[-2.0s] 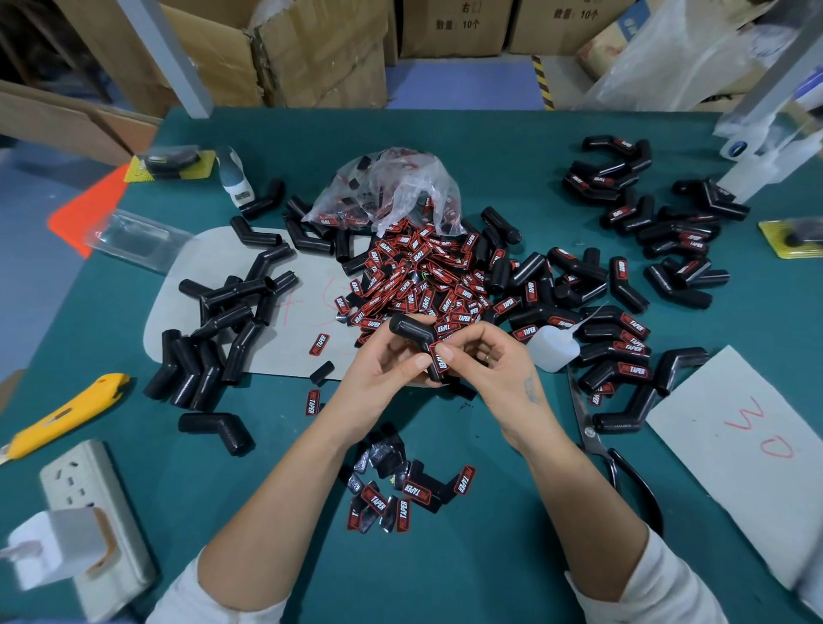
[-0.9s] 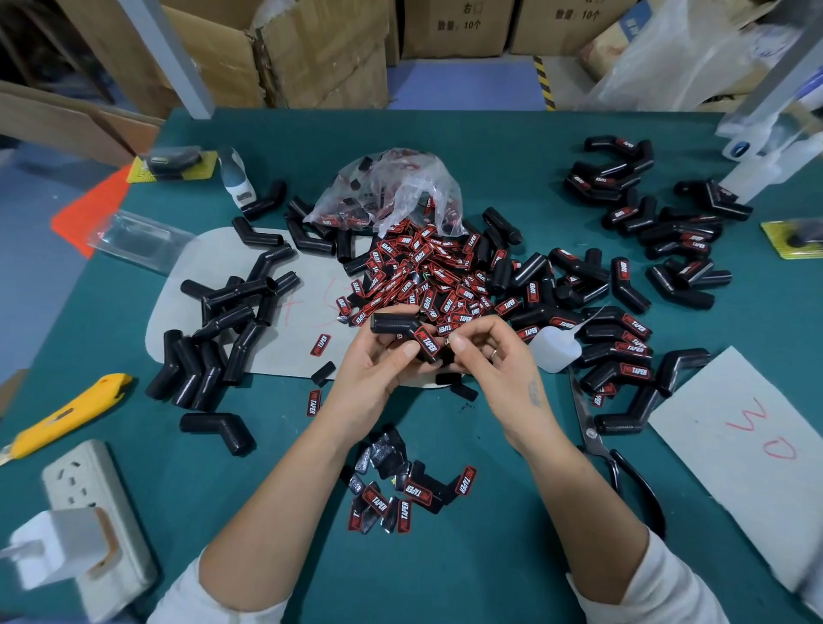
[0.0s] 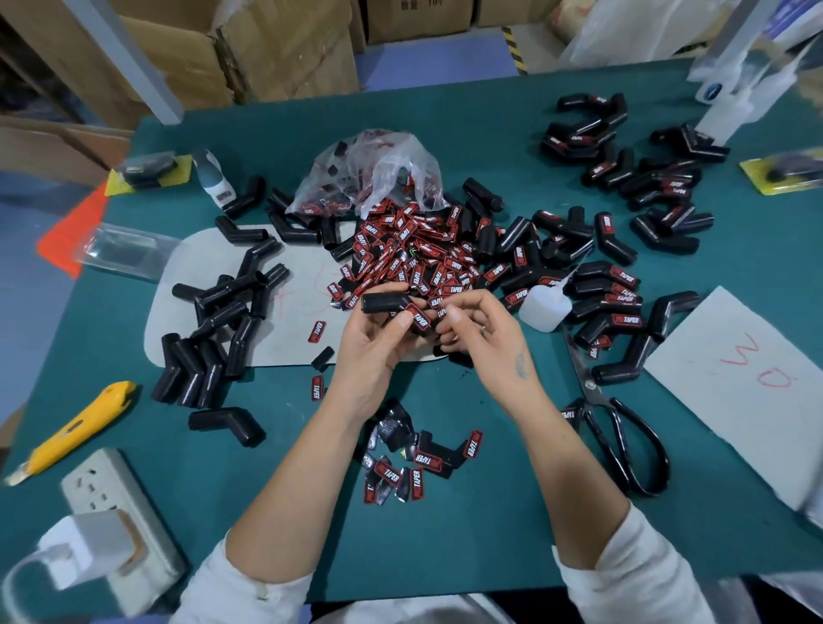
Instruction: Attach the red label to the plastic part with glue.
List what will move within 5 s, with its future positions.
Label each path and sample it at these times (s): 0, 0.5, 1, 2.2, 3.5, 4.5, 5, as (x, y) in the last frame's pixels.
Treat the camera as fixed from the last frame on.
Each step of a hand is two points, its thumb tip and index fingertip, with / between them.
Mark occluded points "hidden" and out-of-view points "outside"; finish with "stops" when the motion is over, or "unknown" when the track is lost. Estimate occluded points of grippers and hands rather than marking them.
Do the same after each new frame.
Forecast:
left hand: (409, 308)/(402, 288) (408, 310)/(403, 288) (405, 309)/(397, 286) (415, 320)/(403, 299) (426, 317)/(410, 295) stops
right hand: (452, 309)/(443, 307) (447, 312)/(439, 307) (428, 318)/(432, 293) (424, 325)/(433, 293) (429, 320)/(437, 289) (434, 323)/(439, 286) (437, 321)/(445, 279)

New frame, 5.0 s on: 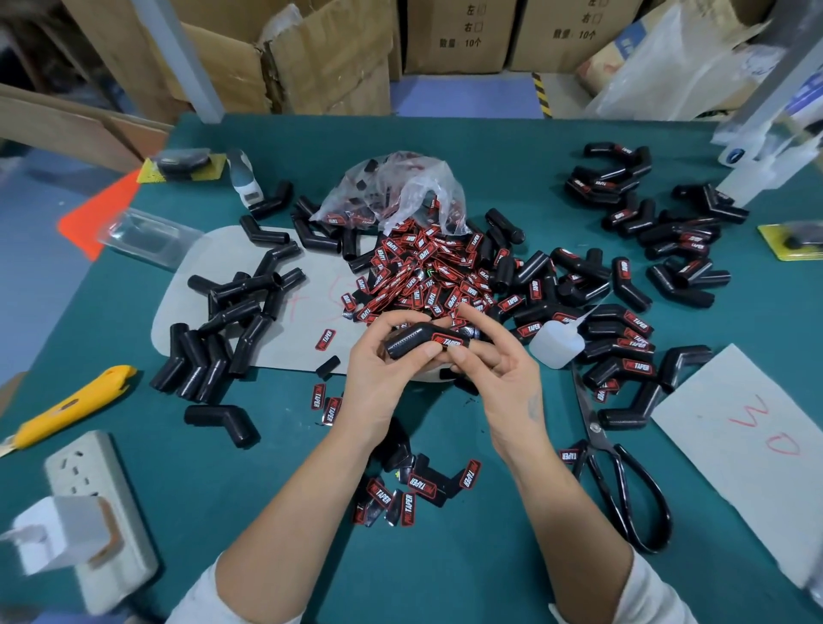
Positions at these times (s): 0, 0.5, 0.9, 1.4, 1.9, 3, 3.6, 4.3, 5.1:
black angled plastic part with red label: (428, 335) (428, 334) (430, 335) (430, 334) (431, 336) (434, 339) (433, 341) (431, 341) (424, 351)
left hand: (437, 338)/(428, 318) (436, 339)/(429, 321) (436, 339)/(432, 322) (437, 340)/(432, 319) (439, 342)/(434, 320) (439, 350)/(439, 326) (440, 346)/(437, 324) (438, 345)/(434, 324) (431, 349)/(443, 347)
right hand: (451, 342)/(463, 301) (452, 343)/(466, 301) (449, 351)/(465, 307) (445, 352)/(463, 307) (448, 350)/(466, 307) (450, 350)/(466, 306) (450, 348)/(468, 306) (452, 349)/(472, 300) (458, 347)/(480, 297)

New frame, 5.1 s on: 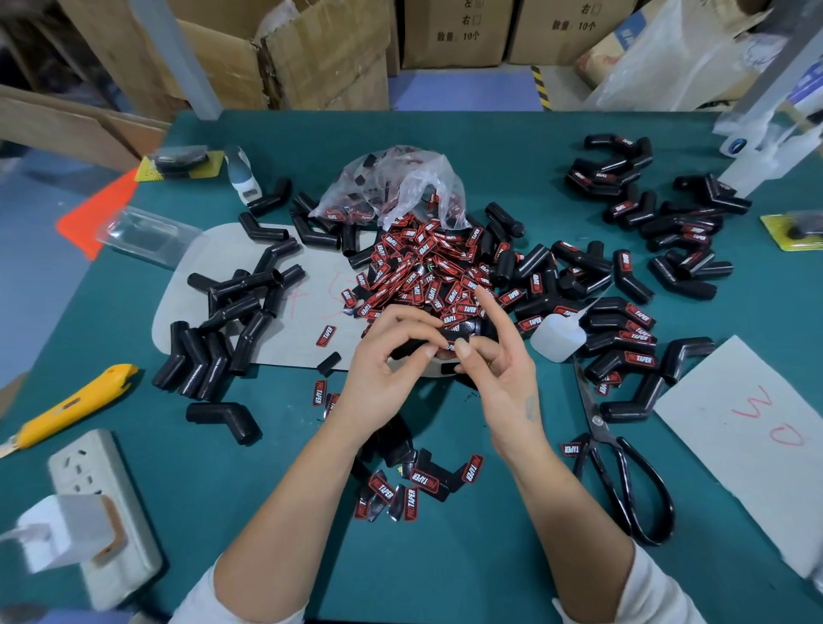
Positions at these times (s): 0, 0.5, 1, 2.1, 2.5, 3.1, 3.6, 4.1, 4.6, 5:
left hand: (432, 344)/(444, 342) (429, 342)/(443, 338) (420, 345)/(442, 339) (430, 349)/(437, 342) (432, 347)/(438, 340) (433, 354)/(441, 340) (426, 353)/(445, 339) (419, 350)/(446, 333) (432, 354)/(432, 297) (433, 350)/(437, 300)
right hand: (459, 342)/(481, 291) (459, 342)/(479, 291) (466, 343)/(470, 296) (459, 352)/(454, 307) (454, 352)/(450, 311) (459, 345)/(454, 305) (444, 354)/(453, 304) (447, 353)/(453, 305) (446, 353)/(462, 302) (446, 352)/(465, 304)

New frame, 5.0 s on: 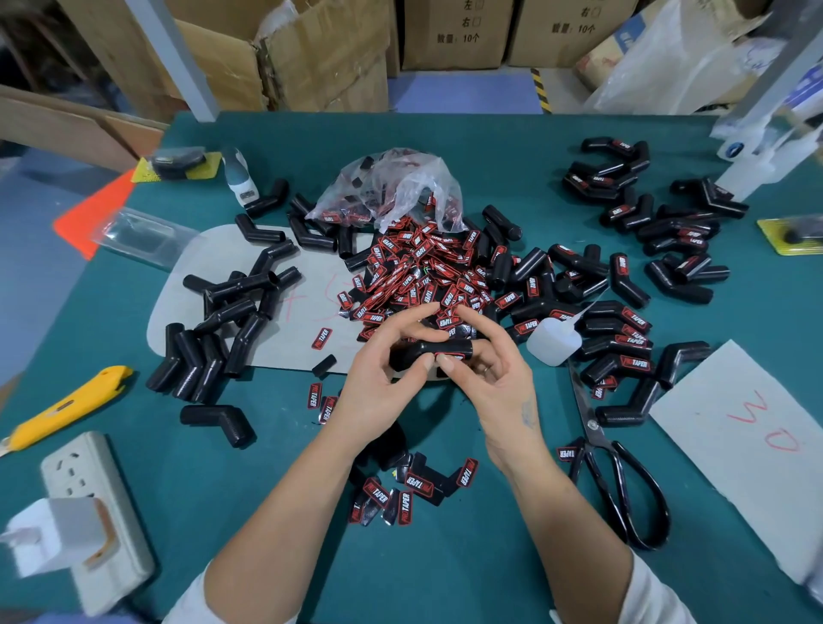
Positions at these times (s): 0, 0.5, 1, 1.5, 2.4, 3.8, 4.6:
left hand: (428, 353)/(431, 303) (429, 353)/(433, 307) (429, 354)/(432, 306) (430, 353)/(432, 309) (418, 347)/(423, 306) (428, 353)/(434, 338) (430, 355)/(438, 339)
right hand: (440, 356)/(459, 308) (439, 358)/(461, 308) (446, 356)/(464, 306) (448, 355)/(463, 303) (449, 348)/(460, 300) (451, 349)/(451, 337) (454, 351)/(453, 341)

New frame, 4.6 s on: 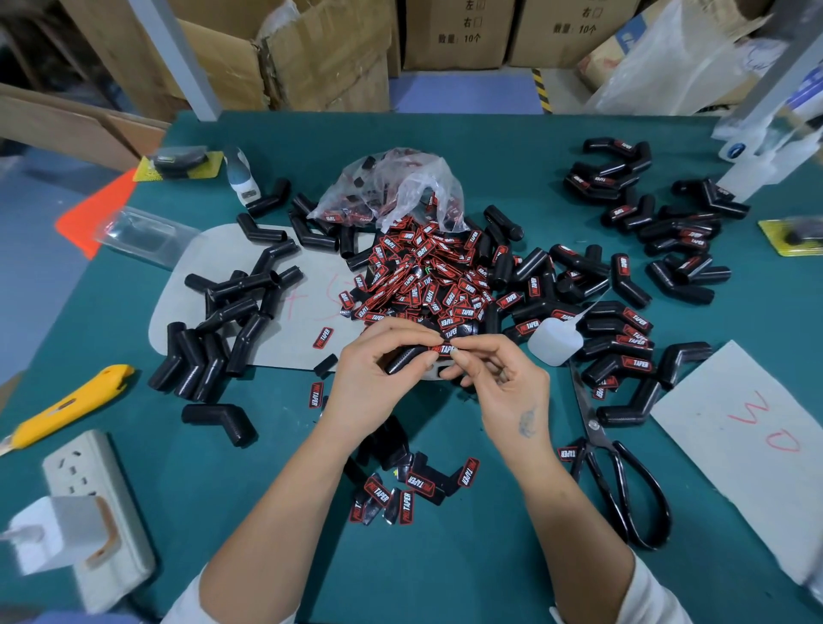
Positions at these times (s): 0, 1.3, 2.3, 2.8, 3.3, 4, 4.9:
left hand: (432, 355)/(440, 339) (435, 358)/(438, 346) (437, 358)/(442, 346) (430, 351)/(435, 337) (414, 343)/(424, 331) (425, 348)/(440, 330) (436, 353)/(439, 339)
right hand: (456, 351)/(455, 341) (453, 354)/(450, 343) (453, 353)/(450, 342) (459, 349)/(456, 328) (472, 343)/(483, 304) (455, 347)/(456, 343) (445, 359)/(447, 354)

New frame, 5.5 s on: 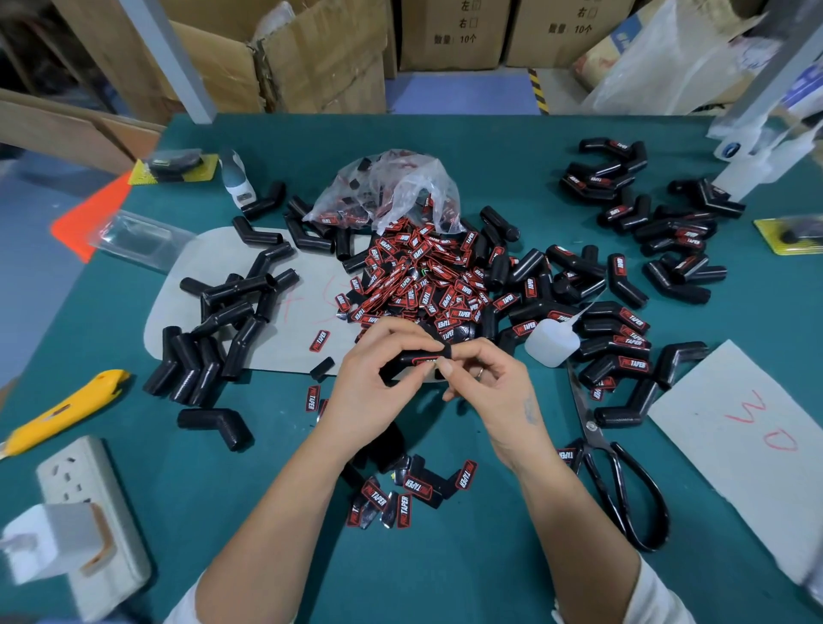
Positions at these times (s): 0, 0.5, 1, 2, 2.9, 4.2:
black angled plastic part with red label: (413, 358) (416, 357) (411, 356) (418, 357) (420, 365) (429, 350)
left hand: (432, 360)/(439, 344) (431, 361)/(440, 343) (427, 360)/(438, 340) (423, 345)/(439, 333) (422, 343)/(441, 334) (416, 349)/(433, 331)
right hand: (436, 366)/(442, 362) (439, 364)/(448, 361) (448, 355)/(442, 356) (445, 354)/(439, 357) (438, 361)/(432, 366) (472, 336)/(469, 382)

